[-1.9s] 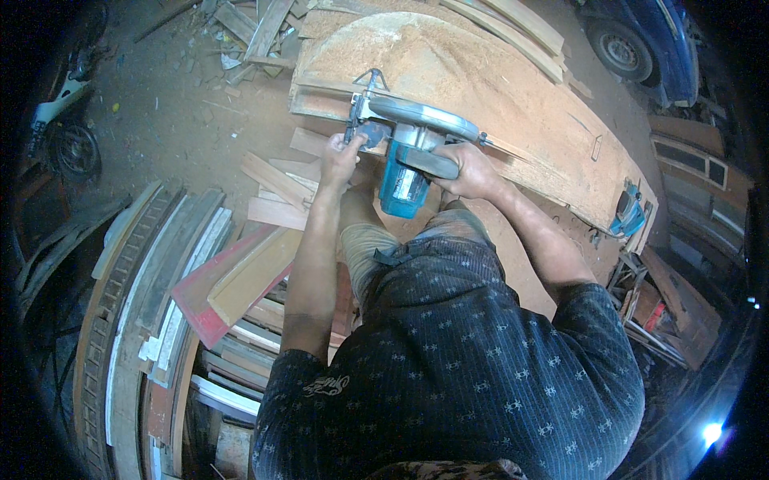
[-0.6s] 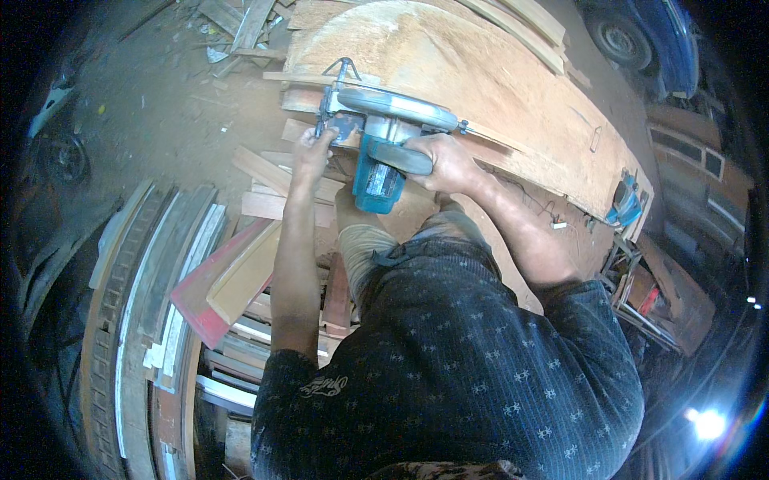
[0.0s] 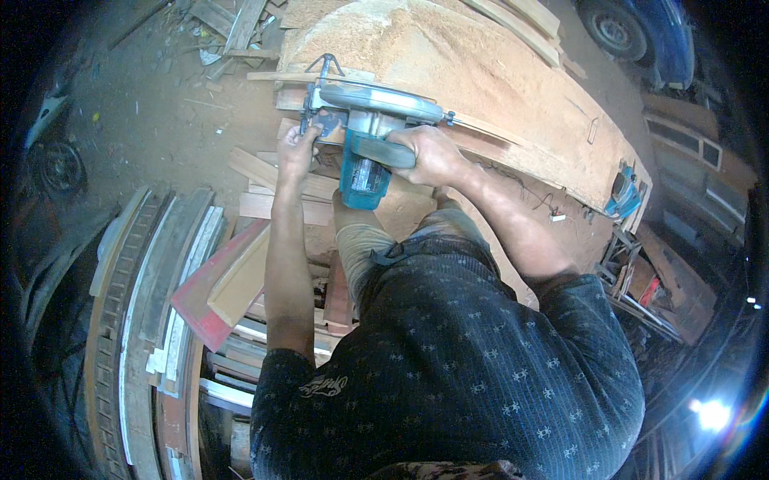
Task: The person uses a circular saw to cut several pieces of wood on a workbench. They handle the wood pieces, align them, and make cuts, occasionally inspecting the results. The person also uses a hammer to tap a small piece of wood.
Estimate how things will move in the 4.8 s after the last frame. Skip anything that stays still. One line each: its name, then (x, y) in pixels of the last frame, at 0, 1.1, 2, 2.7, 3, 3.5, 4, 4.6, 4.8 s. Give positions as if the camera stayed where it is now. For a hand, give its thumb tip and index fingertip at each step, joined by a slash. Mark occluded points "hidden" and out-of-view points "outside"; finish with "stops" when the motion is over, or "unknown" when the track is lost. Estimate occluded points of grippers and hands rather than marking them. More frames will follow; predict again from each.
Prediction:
teal circular saw: (370, 137) (333, 94) (579, 241) (576, 241) (582, 246) (583, 248) (582, 226) (552, 156) (533, 145)
light wooden board with red mark: (457, 132) (457, 132) (398, 104) (546, 110) (491, 117) (421, 103) (405, 98) stops
left hand: (318, 125)/(316, 130) (253, 71)/(222, 89) (453, 131)/(456, 105) (532, 107)/(530, 73) (431, 119)/(426, 101) (341, 100)/(334, 86) (378, 115)/(370, 82) (514, 132)/(505, 136) (496, 128)/(486, 131)
right hand: (395, 169)/(390, 151) (374, 133)/(366, 109) (570, 263)/(578, 250) (569, 260)/(576, 250) (575, 261)/(581, 252) (577, 268)/(583, 260) (578, 256)/(585, 237) (565, 188)/(568, 171) (553, 172)/(553, 155)

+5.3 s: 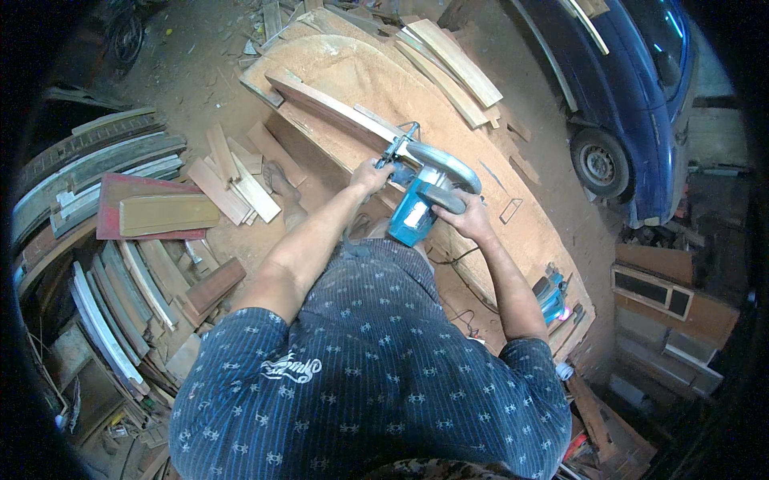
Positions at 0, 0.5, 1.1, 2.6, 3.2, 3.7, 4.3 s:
teal circular saw: (427, 188) (422, 182) (415, 178) (411, 176) (417, 180) (413, 179) (411, 180)
left hand: (395, 168)/(386, 175) (390, 163)/(383, 171) (381, 163)/(376, 173) (377, 159)/(368, 163) (379, 159)/(372, 163) (375, 155)/(369, 160) (374, 154)/(367, 158)
right hand: (435, 211)/(442, 198) (433, 208)/(438, 193) (426, 206)/(429, 189) (425, 195)/(425, 185) (431, 199)/(432, 192) (427, 202)/(430, 191) (422, 204)/(423, 193)

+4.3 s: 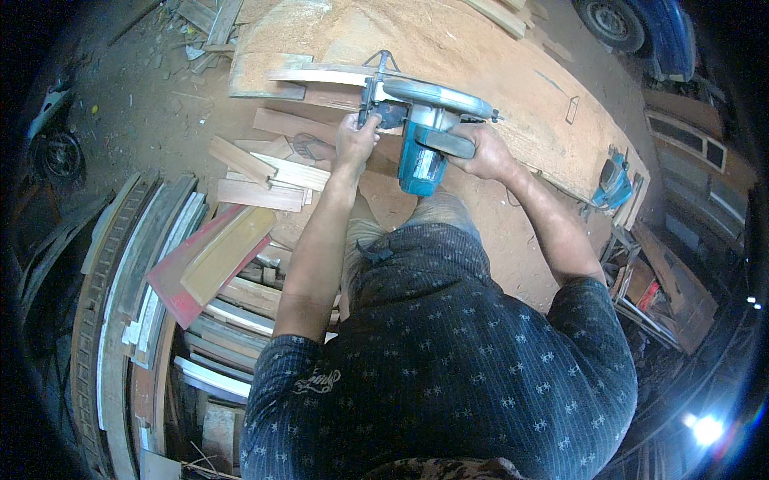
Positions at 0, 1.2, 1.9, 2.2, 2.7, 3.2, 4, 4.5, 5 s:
teal circular saw: (428, 128) (456, 131) (463, 131) (444, 126) (445, 127) (450, 125) (422, 121) (410, 114) (389, 107)
left hand: (377, 115)/(373, 119) (346, 114)/(346, 118) (345, 115)/(344, 120) (351, 116)/(349, 119) (345, 116)/(343, 121) (340, 114)/(339, 121) (343, 114)/(338, 117) (328, 111)/(325, 116) (313, 111)/(312, 115)
right hand: (450, 157)/(447, 143) (421, 157)/(423, 143) (420, 158)/(419, 143) (425, 160)/(423, 144) (413, 158)/(416, 143) (411, 156)/(415, 146) (407, 158)/(413, 145) (392, 155)/(401, 141) (374, 153)/(386, 138)

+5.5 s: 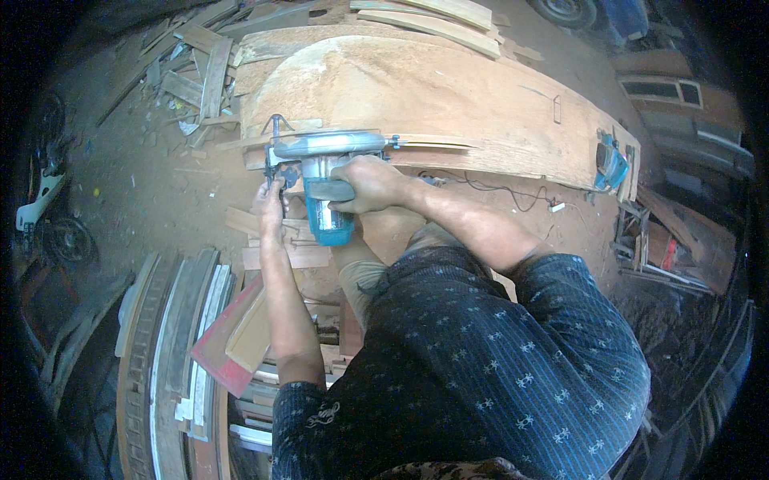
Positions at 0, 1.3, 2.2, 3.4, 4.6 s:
teal circular saw: (327, 173) (511, 119) (591, 135) (621, 181) hidden
light wooden board with red mark: (402, 146) (402, 146) (420, 156) (415, 203) (376, 389)
light wooden board with slot hole: hidden hidden hidden (407, 346) (432, 376)
left hand: (280, 179)/(281, 181) (356, 157)/(345, 162) (434, 157)/(425, 157) (430, 350)/(415, 343) (446, 377)/(438, 370)
right hand: (336, 207)/(345, 188) (526, 131)/(518, 114) (558, 153)/(560, 154) (470, 227)/(452, 206) (434, 384)/(411, 372)

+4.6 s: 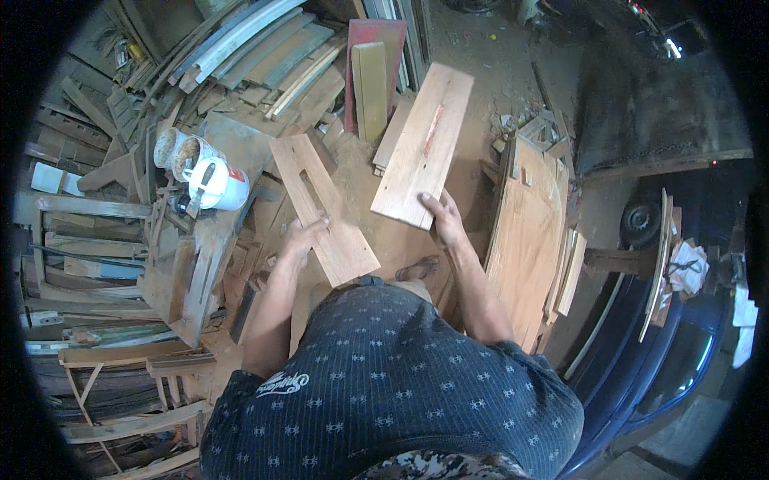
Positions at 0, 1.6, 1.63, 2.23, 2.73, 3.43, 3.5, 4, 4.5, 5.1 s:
light wooden board with red mark: (424, 144) (454, 135) (452, 138) (411, 116) (388, 162) (384, 204) (386, 206) (411, 197) (436, 159) (436, 159)
light wooden board with slot hole: (322, 206) hidden hidden hidden hidden hidden hidden (264, 318) stops
left hand: (326, 221)/(324, 215) (479, 100)/(472, 81) (480, 101)/(472, 82) (419, 69)/(402, 49) (365, 89)/(373, 95) (338, 145)/(352, 148) (342, 145)/(354, 148) (380, 239)/(384, 239) (310, 289)/(315, 285) (284, 365)/(288, 365)
right hand: (424, 196)/(420, 181) (460, 177)/(467, 167) (459, 177)/(465, 166) (438, 175)/(446, 157) (407, 161)/(393, 171) (374, 189)/(360, 208) (375, 189)/(361, 209) (406, 214)/(407, 218) (414, 223)/(411, 231) (404, 259)/(405, 263)

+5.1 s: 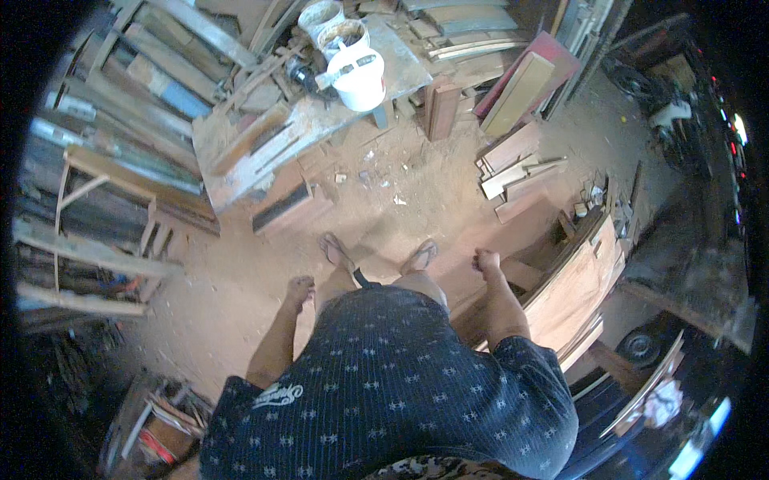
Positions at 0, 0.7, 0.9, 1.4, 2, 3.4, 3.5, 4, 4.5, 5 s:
brown plank with nail holes: (443, 112) (443, 112) (436, 104) (443, 114) (469, 136) (550, 271) (561, 277) (568, 281) (574, 267) (576, 264)
reddish plank with grey edges: (430, 106) (430, 106) (430, 106) (452, 115) (495, 139) (575, 314) (574, 321) (568, 327) stops
left hand: (312, 278)/(313, 280) (265, 263)/(267, 266) (292, 269)/(287, 271) (315, 193)/(305, 198) (349, 175)/(347, 183) (588, 259)/(579, 255) (602, 265)/(592, 265) (595, 294)/(583, 280) (537, 258)/(525, 244) (502, 202)/(484, 189)
right hand: (475, 249)/(473, 252) (436, 139)/(445, 124) (439, 101)/(442, 88) (453, 116)/(447, 107) (490, 138)/(511, 143) (551, 333)/(562, 337) (549, 337)/(561, 341) (547, 320)/(563, 317) (566, 297)/(570, 296) (571, 292)/(575, 295)

